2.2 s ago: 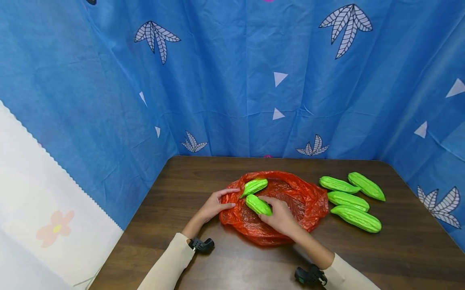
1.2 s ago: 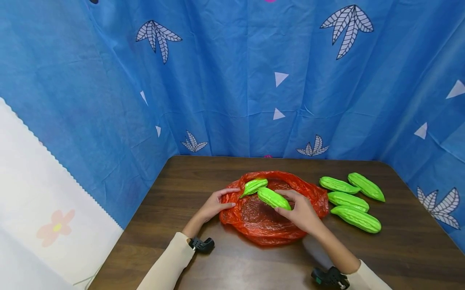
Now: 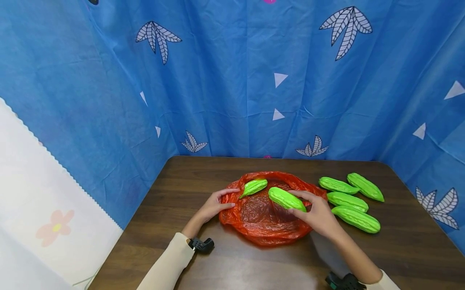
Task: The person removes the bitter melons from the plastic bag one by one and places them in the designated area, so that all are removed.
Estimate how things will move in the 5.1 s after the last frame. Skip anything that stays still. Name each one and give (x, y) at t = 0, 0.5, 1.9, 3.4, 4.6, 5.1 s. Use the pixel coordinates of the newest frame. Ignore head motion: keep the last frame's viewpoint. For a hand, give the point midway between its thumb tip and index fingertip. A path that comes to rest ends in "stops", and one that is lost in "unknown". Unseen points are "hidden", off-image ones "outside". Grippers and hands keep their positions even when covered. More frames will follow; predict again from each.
green bitter melon: (286, 200) (294, 199) (321, 200) (356, 201) (376, 205) (384, 207)
right hand: (290, 203) (298, 201) (328, 203) (365, 205) (387, 206) (398, 208)

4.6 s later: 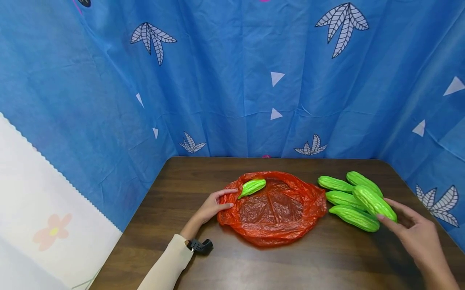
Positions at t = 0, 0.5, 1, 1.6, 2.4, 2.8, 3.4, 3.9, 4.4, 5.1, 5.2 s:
green bitter melon: (374, 204) (383, 207) (390, 209) (390, 212) (386, 217) (386, 219) (387, 218) (383, 220) stops
right hand: (386, 205) (397, 207) (407, 211) (408, 215) (403, 220) (401, 221) (402, 221) (407, 221) (403, 210) (347, 195) (339, 194)

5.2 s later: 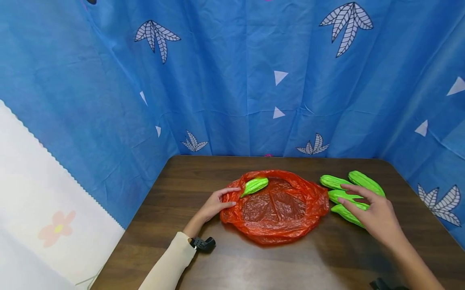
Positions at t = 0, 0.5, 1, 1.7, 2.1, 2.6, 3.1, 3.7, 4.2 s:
right hand: (342, 193) (310, 198) (288, 199) (273, 187) (267, 185) (261, 182) (259, 181) stops

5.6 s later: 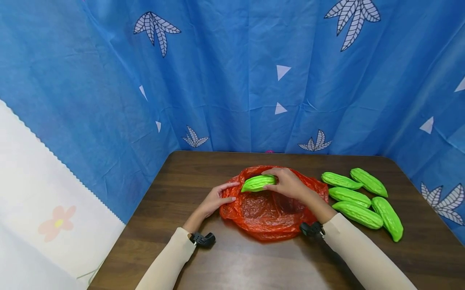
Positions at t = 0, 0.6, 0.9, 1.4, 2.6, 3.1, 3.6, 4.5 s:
green bitter melon: (259, 184) (265, 181) (272, 181) (283, 184) (312, 192) (322, 196) (330, 202) (344, 217)
right hand: (263, 182) (272, 180) (279, 181) (291, 184) (322, 193) (332, 198) (342, 204) (356, 220)

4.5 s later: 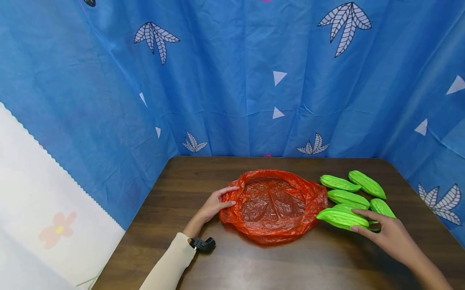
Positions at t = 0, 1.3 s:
green bitter melon: (343, 218) (343, 229)
right hand: (355, 222) (354, 235)

